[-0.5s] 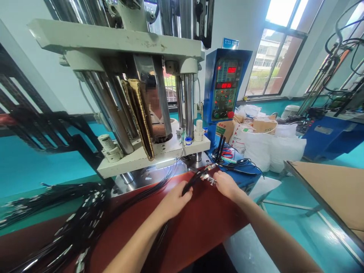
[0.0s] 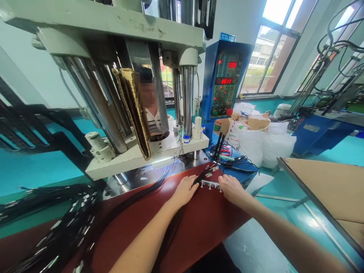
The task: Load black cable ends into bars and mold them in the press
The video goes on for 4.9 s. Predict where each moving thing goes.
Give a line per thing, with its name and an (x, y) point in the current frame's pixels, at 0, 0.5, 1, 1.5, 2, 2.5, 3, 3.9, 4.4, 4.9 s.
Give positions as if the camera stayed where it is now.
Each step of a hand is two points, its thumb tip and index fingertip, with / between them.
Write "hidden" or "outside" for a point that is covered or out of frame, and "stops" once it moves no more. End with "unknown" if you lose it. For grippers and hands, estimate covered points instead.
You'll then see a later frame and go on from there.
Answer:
slotted metal bar: (216, 186) (224, 193) (224, 193) (224, 193) (224, 193) (209, 185) (209, 197) (201, 190) (196, 192) (196, 195)
bundle of black cables: (180, 210) (182, 211) (181, 213) (180, 244) (189, 251) (182, 245) (182, 252) (177, 258) (180, 260) (175, 262)
left hand: (198, 184)/(200, 178) (198, 186)/(201, 178) (200, 186)/(200, 188) (204, 217)/(201, 218) (216, 211)/(214, 217) (201, 201)/(196, 207) (202, 209)/(196, 214) (199, 205)/(196, 210) (202, 209)/(200, 215) (186, 201)/(187, 207)
right hand: (226, 186)/(221, 185) (217, 186)/(218, 190) (266, 202)/(262, 193) (206, 187)/(195, 181) (200, 194)/(189, 195) (216, 191)/(209, 183) (213, 206)/(211, 207) (207, 197)/(201, 195) (203, 200)/(197, 194) (203, 200)/(197, 195)

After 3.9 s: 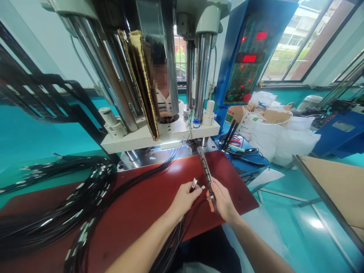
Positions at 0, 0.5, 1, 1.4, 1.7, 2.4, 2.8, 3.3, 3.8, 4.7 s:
slotted metal bar: (207, 175) (202, 176) (202, 179) (201, 178) (201, 178) (200, 183) (199, 181) (202, 179) (201, 181) (200, 184)
bundle of black cables: (179, 230) (181, 232) (177, 232) (176, 248) (176, 251) (177, 231) (178, 230) (176, 229) (179, 228) (179, 226)
left hand: (203, 188)/(199, 193) (206, 193)/(204, 198) (191, 183)/(191, 189) (204, 202)/(201, 205) (203, 201)/(201, 208) (198, 192)/(196, 196) (201, 191)/(198, 197) (197, 184)/(192, 188) (201, 188)/(197, 192) (194, 181)/(189, 187)
right hand: (212, 182)/(206, 180) (208, 185)/(202, 178) (208, 185)/(202, 179) (207, 186)/(201, 180) (208, 186)/(202, 180) (206, 188)/(200, 182) (206, 187)/(200, 181) (208, 186)/(202, 181) (207, 187)/(201, 181) (205, 188)/(200, 179)

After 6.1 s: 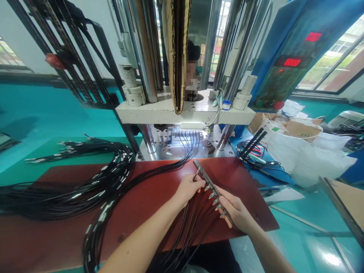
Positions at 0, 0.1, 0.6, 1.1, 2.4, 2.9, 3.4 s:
slotted metal bar: (213, 189) (213, 190) (213, 191) (212, 191) (198, 175) stops
bundle of black cables: (139, 178) (139, 178) (139, 178) (139, 178) (157, 171) (158, 171) (187, 169)
left hand: (208, 180)/(202, 188) (205, 176)/(201, 183) (203, 175)/(197, 187) (204, 176)/(201, 187) (188, 160)/(187, 159) (187, 158)/(187, 159) (198, 155)/(203, 158)

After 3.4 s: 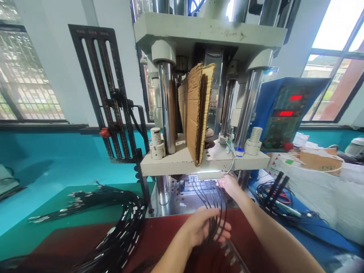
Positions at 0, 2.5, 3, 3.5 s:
slotted metal bar: (234, 256) (234, 256) (234, 256) outside
bundle of black cables: (208, 231) outside outside outside
left hand: (220, 210)/(224, 214) outside unknown

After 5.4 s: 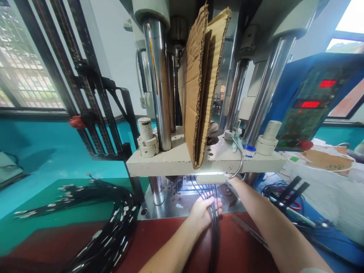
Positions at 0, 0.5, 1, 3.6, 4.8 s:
left hand: (215, 198)/(213, 194) (214, 196)/(212, 193) (210, 189)/(209, 189) (193, 196)/(191, 192) (194, 178)/(196, 178)

